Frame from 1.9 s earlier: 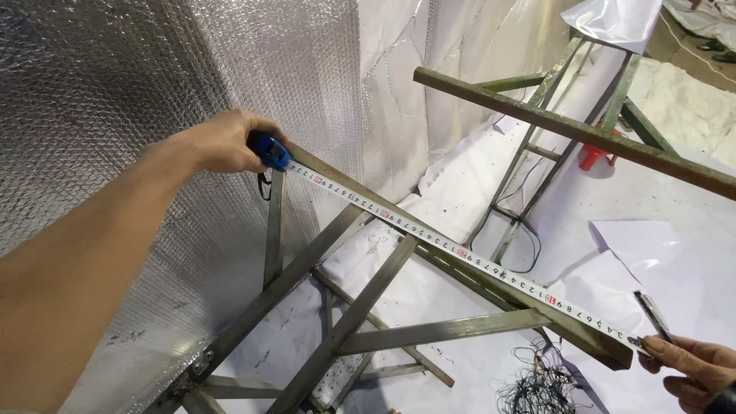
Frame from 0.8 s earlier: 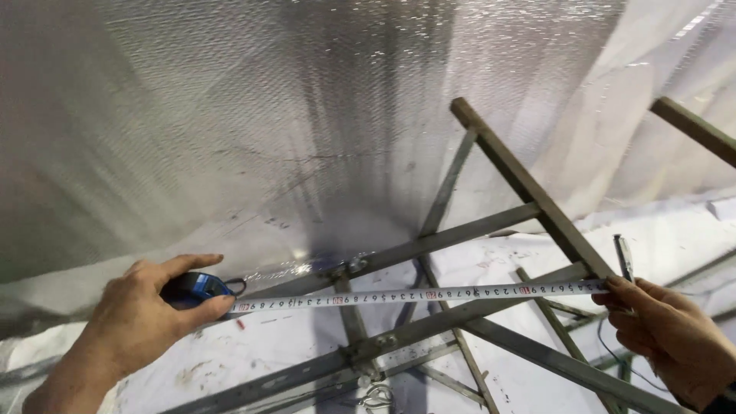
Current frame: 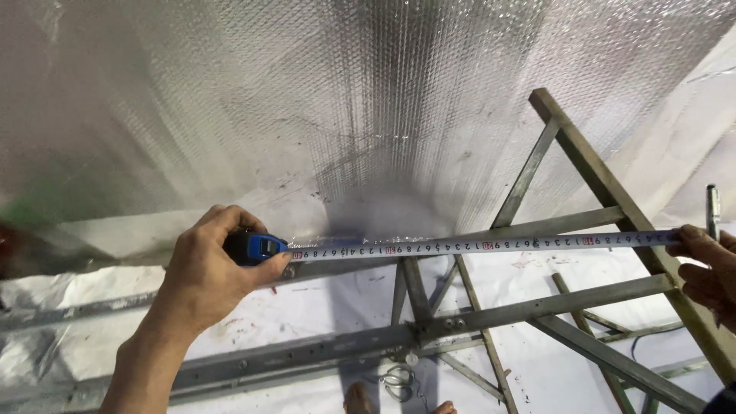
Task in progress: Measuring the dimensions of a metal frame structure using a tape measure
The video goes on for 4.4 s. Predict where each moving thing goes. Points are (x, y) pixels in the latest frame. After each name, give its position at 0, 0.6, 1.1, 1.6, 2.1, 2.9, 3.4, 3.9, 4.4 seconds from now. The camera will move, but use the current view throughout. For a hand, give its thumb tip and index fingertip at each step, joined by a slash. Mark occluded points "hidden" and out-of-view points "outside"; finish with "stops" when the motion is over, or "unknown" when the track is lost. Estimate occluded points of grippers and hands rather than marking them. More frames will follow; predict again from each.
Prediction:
blue tape measure with white blade: (255, 246) (269, 225) (297, 232) (310, 233) (316, 242) (456, 251) (514, 208) (505, 200) (503, 199)
silver and black pen: (713, 214) outside (683, 180) (655, 185) (665, 192) (649, 122) (601, 101) (571, 111) (544, 129)
left hand: (286, 264)/(262, 245) (272, 236)/(278, 217) (310, 234)/(311, 231) (335, 233)/(326, 241) (340, 247)/(334, 248) (475, 252)/(479, 223) (515, 225)/(514, 227) (499, 216)/(496, 217) (487, 207)/(488, 220)
right hand: (688, 229)/(671, 249) (735, 245)/(718, 258) (655, 191)/(648, 209) (633, 193)/(626, 210) (643, 199)/(634, 212) (629, 131)/(624, 150) (575, 109)/(579, 122) (550, 124)/(553, 126) (532, 151)/(554, 132)

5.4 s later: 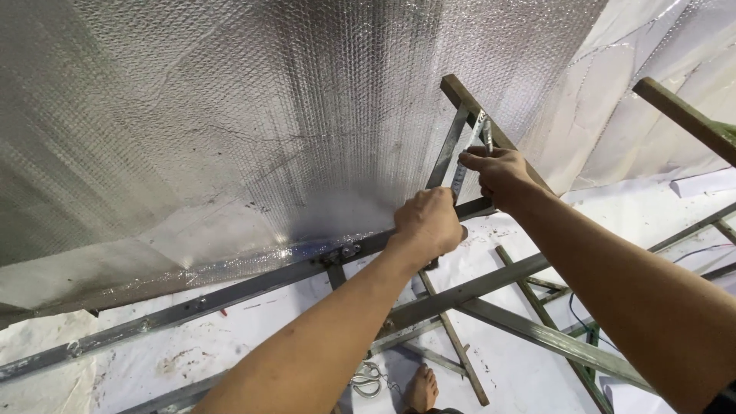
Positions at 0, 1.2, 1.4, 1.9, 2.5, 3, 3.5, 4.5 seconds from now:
blue tape measure with white blade: (457, 186) (458, 195) (458, 198) (458, 204) (457, 205) stops
silver and black pen: (488, 136) (495, 124) (493, 124) (471, 127) (474, 129) (478, 128) (479, 129) (542, 106)
left hand: (446, 219)/(446, 215) (453, 249)/(447, 241) (448, 251)/(445, 246) (447, 263)/(444, 258) (448, 262)/(444, 256) (445, 260)/(442, 255) (447, 259)/(443, 255) (435, 252)/(445, 242)
right hand: (465, 158)/(474, 154) (470, 153)/(476, 142) (474, 153)/(482, 138) (474, 150)/(477, 129) (475, 145)/(476, 130) (478, 143)/(481, 121) (479, 139)/(480, 120) (513, 123)/(517, 122)

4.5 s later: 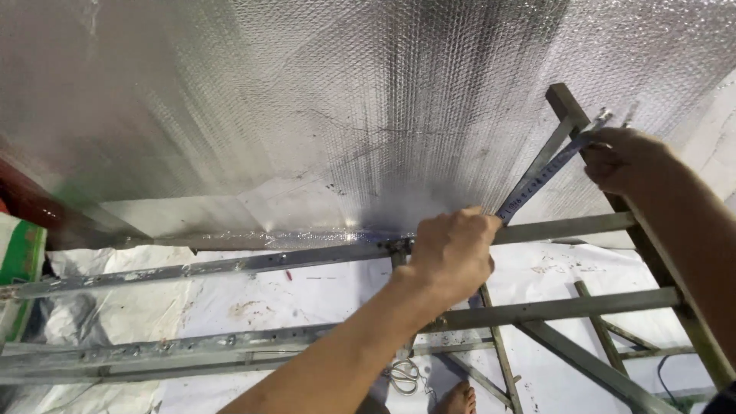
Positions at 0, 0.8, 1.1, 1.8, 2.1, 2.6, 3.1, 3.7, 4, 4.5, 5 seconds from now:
blue tape measure with white blade: (506, 214) (528, 360) (549, 338) (559, 339) (555, 337) (562, 344) (558, 344) (553, 341) (542, 326) (512, 313) (508, 316)
silver and black pen: (628, 118) outside outside outside outside outside outside outside outside outside outside
left hand: (475, 248)/(487, 240) (468, 361)/(477, 358) (505, 337)/(505, 337) (518, 330)/(513, 335) (514, 330)/(524, 328) (536, 327)/(531, 333) (524, 324)/(528, 334) (530, 325)/(523, 334) (518, 302)/(518, 308) (485, 296)/(524, 311) (469, 302)/(489, 317)
right hand: (590, 135)/(595, 134) outside/(735, 401) outside/(718, 403) outside outside outside outside outside outside outside outside

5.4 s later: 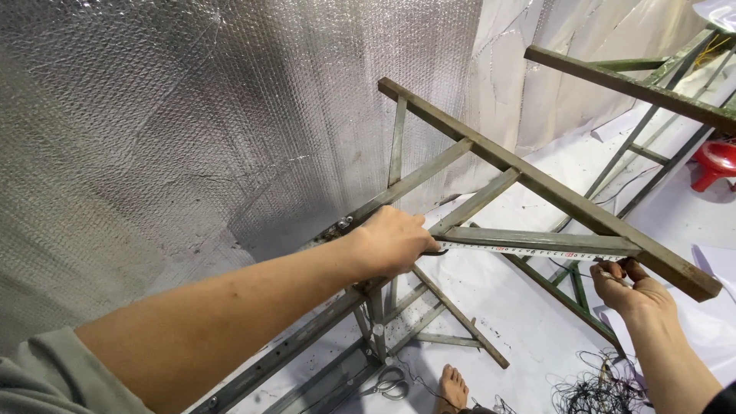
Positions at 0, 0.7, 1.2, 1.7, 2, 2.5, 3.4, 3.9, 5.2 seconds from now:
blue tape measure with white blade: (446, 246) (443, 258) (461, 237) (465, 247) (466, 249) (457, 247) (441, 242) (440, 242) (424, 240)
left hand: (418, 248)/(439, 246) (412, 280)/(416, 264) (421, 243)/(419, 245) (417, 264)/(405, 252) (420, 269)/(409, 261) (422, 251)/(416, 250) (415, 255)/(420, 232) (417, 251)/(416, 242) (432, 239)/(410, 215)
right hand: (623, 271)/(634, 257) (623, 266)/(631, 259) (621, 274)/(634, 270) (615, 263)/(620, 258) (614, 265)/(617, 256) (628, 267)/(627, 261) (630, 262)/(629, 253) stops

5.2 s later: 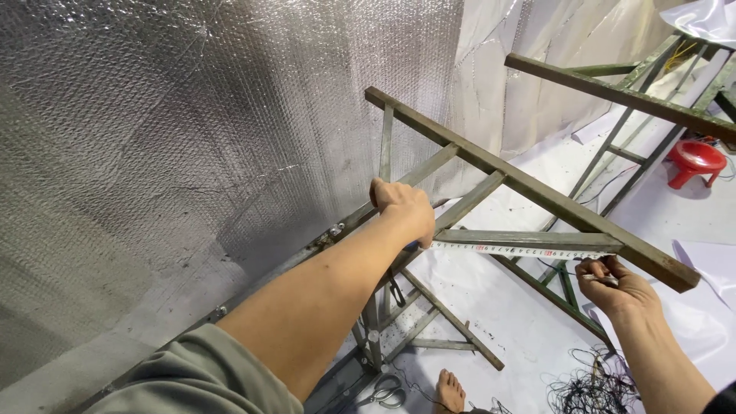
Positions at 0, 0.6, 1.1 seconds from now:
blue tape measure with white blade: (414, 245) (399, 238) (410, 243)
silver and black pen: (600, 279) (688, 154) hidden
left hand: (422, 244)/(399, 222) (434, 236)/(395, 215) (440, 229)/(422, 229)
right hand: (613, 260)/(612, 250) (657, 152)/(649, 164) (597, 127)/(592, 135)

